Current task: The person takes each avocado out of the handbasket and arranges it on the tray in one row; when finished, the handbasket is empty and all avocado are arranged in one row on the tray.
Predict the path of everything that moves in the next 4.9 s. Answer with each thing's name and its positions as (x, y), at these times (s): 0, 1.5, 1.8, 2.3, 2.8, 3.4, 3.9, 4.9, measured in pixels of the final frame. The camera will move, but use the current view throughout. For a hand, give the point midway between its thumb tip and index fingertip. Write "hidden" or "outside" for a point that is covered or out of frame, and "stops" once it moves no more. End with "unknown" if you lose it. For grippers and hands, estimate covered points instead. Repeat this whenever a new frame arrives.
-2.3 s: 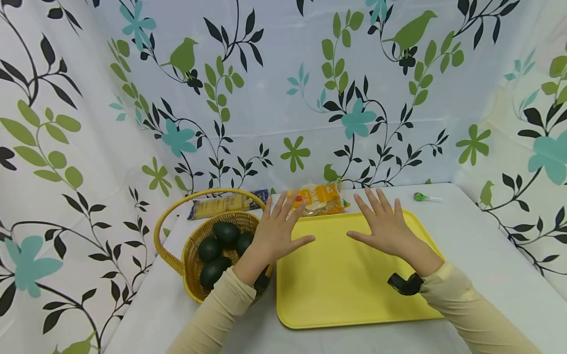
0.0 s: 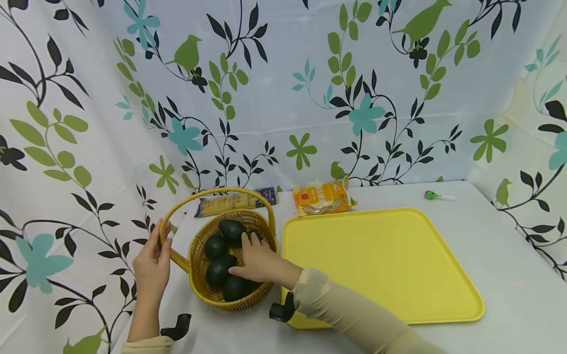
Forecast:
dark green avocado: hidden hidden hidden (245, 262) (250, 249) (290, 212) (307, 214) (290, 229)
right hand: (234, 250) (245, 275) (242, 274) (239, 262) (243, 250) (282, 212) (299, 214) (283, 228)

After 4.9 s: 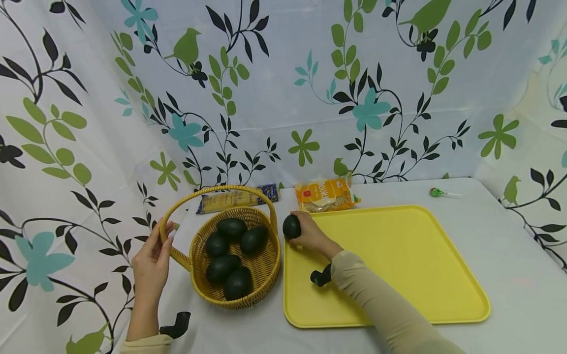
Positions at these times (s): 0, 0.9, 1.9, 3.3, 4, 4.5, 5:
right hand: (285, 226) (284, 212) (243, 189) (221, 255) (220, 267) (222, 282) (221, 282)

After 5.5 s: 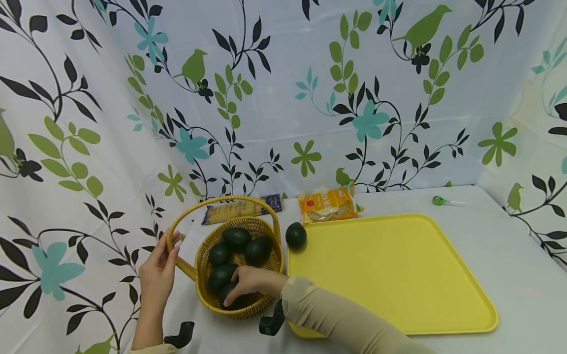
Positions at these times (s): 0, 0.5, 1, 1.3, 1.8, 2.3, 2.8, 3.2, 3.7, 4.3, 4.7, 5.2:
dark green avocado: (234, 296) (235, 286) (236, 271) (244, 256) (279, 218) (313, 204) (320, 226) (318, 232) stops
right hand: (225, 292) (225, 282) (229, 267) (238, 253) (272, 214) (306, 203) (312, 226) (309, 231) (307, 228) (295, 203) (281, 195) (273, 193)

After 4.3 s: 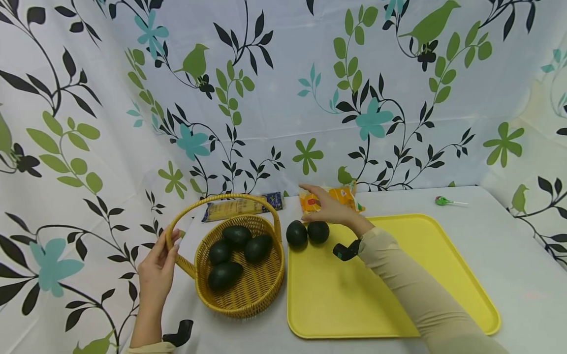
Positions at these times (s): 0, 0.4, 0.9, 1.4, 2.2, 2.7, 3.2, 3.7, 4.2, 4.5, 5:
right hand: (296, 201) (282, 193) (274, 191) (262, 193) (217, 224) (205, 234) (213, 244) (215, 263) (213, 278) (212, 283) (217, 273)

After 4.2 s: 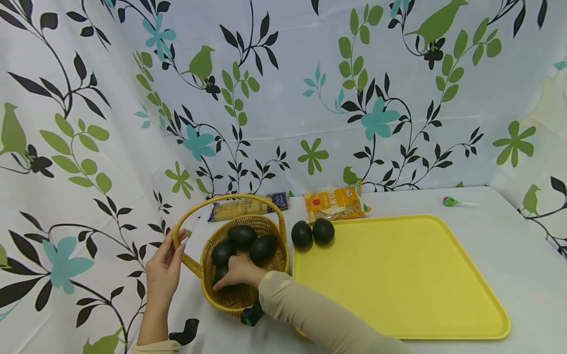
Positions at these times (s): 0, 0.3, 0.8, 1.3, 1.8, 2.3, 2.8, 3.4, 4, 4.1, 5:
dark green avocado: (226, 278) (225, 282) (231, 277) (235, 260) (236, 258) (241, 254) (256, 242) (296, 207) (335, 202) (337, 203) (341, 219)
right hand: (219, 277) (218, 282) (223, 273) (226, 256) (228, 255) (232, 252) (244, 240) (285, 205) (323, 200) (326, 203) (331, 219)

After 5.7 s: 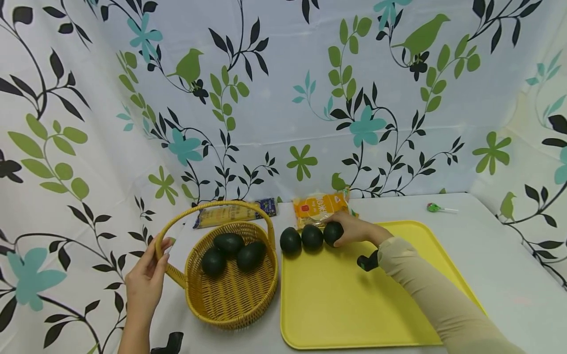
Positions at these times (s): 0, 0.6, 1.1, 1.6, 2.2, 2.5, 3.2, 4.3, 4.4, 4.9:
right hand: (323, 234) (322, 233) (321, 230) (323, 223) (318, 214) (301, 211) (245, 222) (219, 242) (224, 242) (232, 247)

